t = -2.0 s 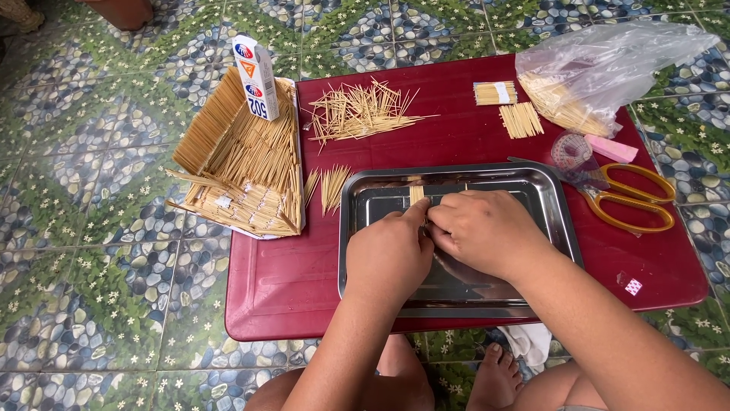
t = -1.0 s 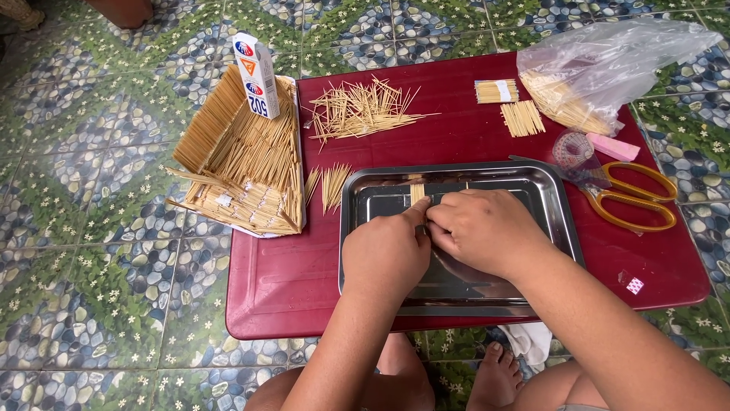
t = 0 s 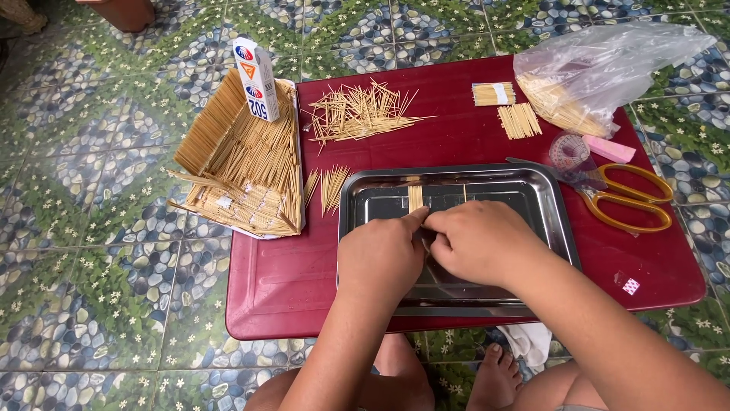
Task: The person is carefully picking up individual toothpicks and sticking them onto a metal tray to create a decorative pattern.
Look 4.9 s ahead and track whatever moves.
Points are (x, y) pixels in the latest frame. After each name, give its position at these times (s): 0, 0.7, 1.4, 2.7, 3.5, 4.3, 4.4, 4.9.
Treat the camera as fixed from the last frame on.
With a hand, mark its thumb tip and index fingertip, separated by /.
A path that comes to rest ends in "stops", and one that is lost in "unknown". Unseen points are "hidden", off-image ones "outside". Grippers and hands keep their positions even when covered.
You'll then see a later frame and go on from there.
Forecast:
right hand: (445, 240)/(443, 246) (443, 213)/(429, 204) (448, 214)/(433, 199) (444, 208)/(426, 195) (450, 223)/(436, 209) (443, 211)/(434, 194) (443, 208)/(436, 189) (449, 217)/(436, 198)

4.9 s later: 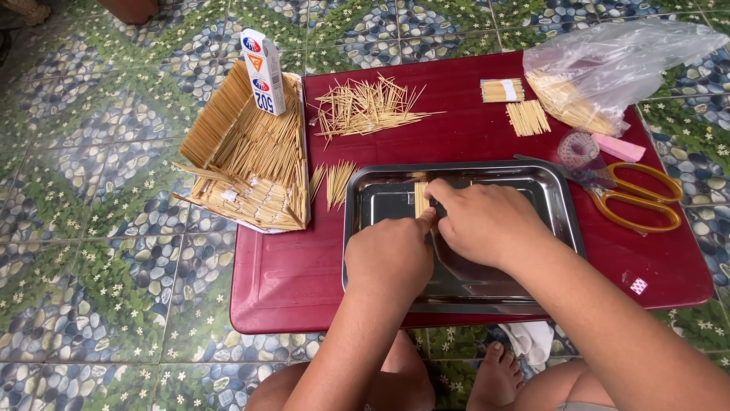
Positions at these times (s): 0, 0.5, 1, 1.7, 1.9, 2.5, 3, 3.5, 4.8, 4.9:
left hand: (415, 246)/(420, 222) (417, 244)/(418, 224) (416, 246)/(419, 222) (411, 246)/(417, 222) (412, 246)/(417, 221) (414, 247)/(419, 223) (415, 249)/(419, 225) (415, 247)/(418, 221) (410, 193)/(418, 185) (414, 189)/(419, 184)
right hand: (455, 217)/(442, 197) (457, 220)/(442, 200) (456, 218)/(442, 196) (449, 206)/(441, 185) (451, 205)/(443, 187) (453, 214)/(443, 196) (458, 216)/(444, 199) (456, 215)/(444, 201) (435, 229)/(434, 196) (428, 233)/(432, 205)

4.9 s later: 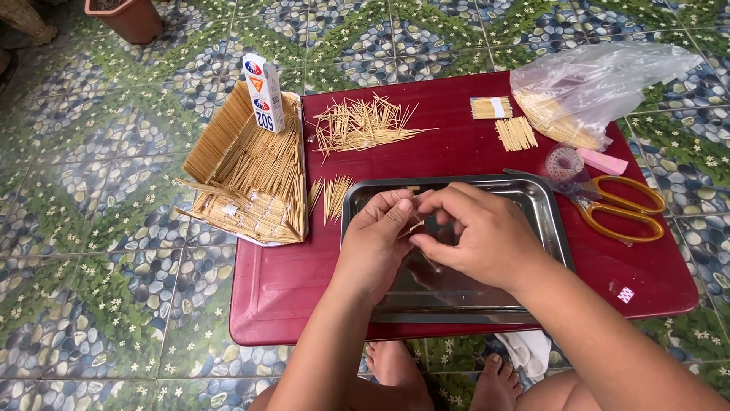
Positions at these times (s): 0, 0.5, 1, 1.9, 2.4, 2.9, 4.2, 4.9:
single wooden toothpick: (413, 228) (421, 215) (430, 201) (455, 201) (455, 201) (453, 203) (447, 207) (454, 202)
left hand: (406, 199)/(411, 195) (415, 201)/(419, 197) (409, 201)/(420, 195) (413, 209)/(427, 208) (415, 208)/(427, 209) (415, 208)/(427, 210) (421, 212)/(433, 214) (420, 210)/(431, 206)
right hand: (420, 242)/(423, 215) (424, 222)/(429, 225) (439, 205)/(436, 208) (455, 202)/(454, 208) (458, 201)/(455, 208) (455, 203)/(450, 208) (446, 210)/(441, 215) (459, 199)/(456, 203)

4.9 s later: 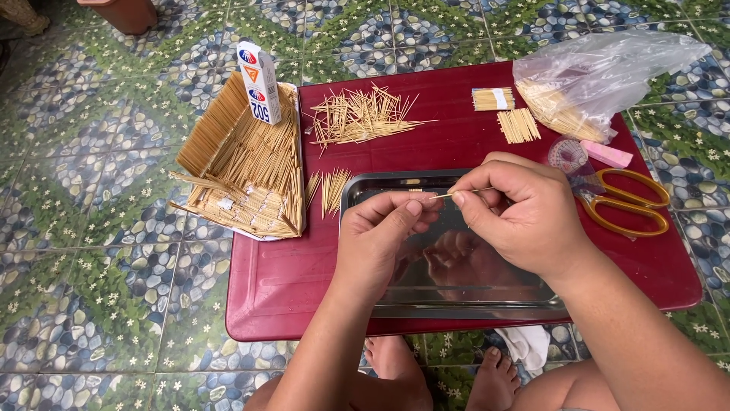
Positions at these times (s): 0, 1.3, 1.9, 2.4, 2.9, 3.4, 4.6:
right hand: (459, 191)/(456, 195) (453, 194)/(448, 198) (452, 193)/(449, 200) (450, 195)/(447, 201) (451, 196)/(450, 201) (449, 197)/(446, 202) (448, 201)/(445, 208)

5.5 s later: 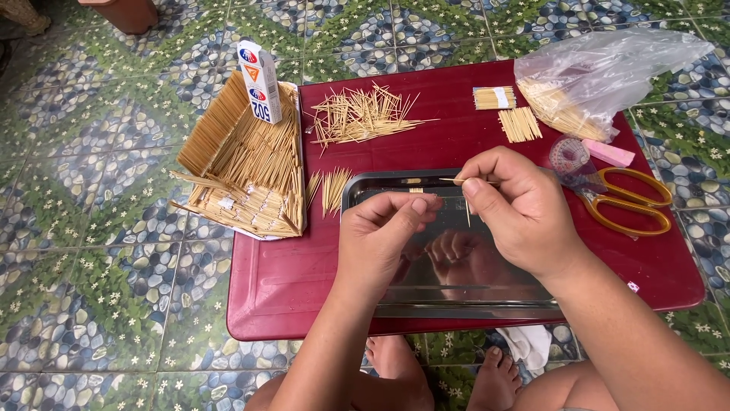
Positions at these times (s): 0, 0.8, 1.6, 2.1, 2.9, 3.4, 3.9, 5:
single wooden toothpick: (465, 180) (453, 215) (442, 216) hidden hidden (434, 204) (437, 194) (414, 203)
left hand: (421, 203)/(428, 197) (417, 225)/(439, 202) (419, 228)/(441, 206) (398, 205)/(420, 191) (389, 182)/(401, 176) (410, 194)/(412, 205) (412, 192)/(414, 205) (416, 203)/(418, 207)
right hand: (469, 180)/(458, 185) (455, 198)/(451, 204) (455, 202)/(457, 211) (477, 301)/(472, 304) (469, 188)/(457, 204) (438, 212)/(432, 209) (444, 198)/(439, 194) (454, 223)/(442, 227)

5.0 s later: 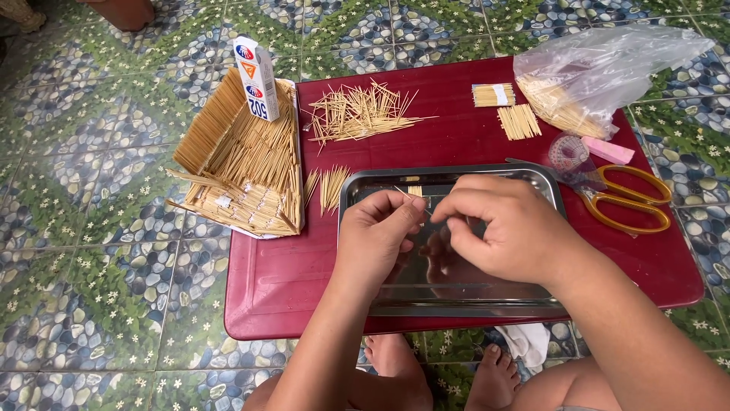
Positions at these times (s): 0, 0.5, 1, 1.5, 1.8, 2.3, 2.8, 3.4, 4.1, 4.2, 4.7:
single wooden toothpick: (413, 201) (430, 214) (436, 206) (432, 210) (428, 208) (442, 211) (439, 200) (436, 206) (436, 202) (441, 197) (438, 191)
left hand: (415, 200)/(417, 205) (434, 219)/(432, 227) (433, 224)/(433, 225) (426, 219)/(427, 222) (433, 218)/(431, 225) (431, 225)/(440, 227) (422, 215)/(429, 213) (414, 213)/(424, 205) (415, 215)/(421, 205) (414, 209)/(416, 201) (404, 213)/(407, 201)
right hand: (453, 221)/(441, 225) (434, 207)/(431, 211) (466, 169)/(459, 171) (442, 221)/(440, 222) (439, 215)/(433, 207) (432, 200)/(432, 209) (444, 203)/(441, 206) (452, 206)/(448, 207) (450, 206)/(445, 206) (456, 201)/(449, 200) (447, 193)/(452, 203)

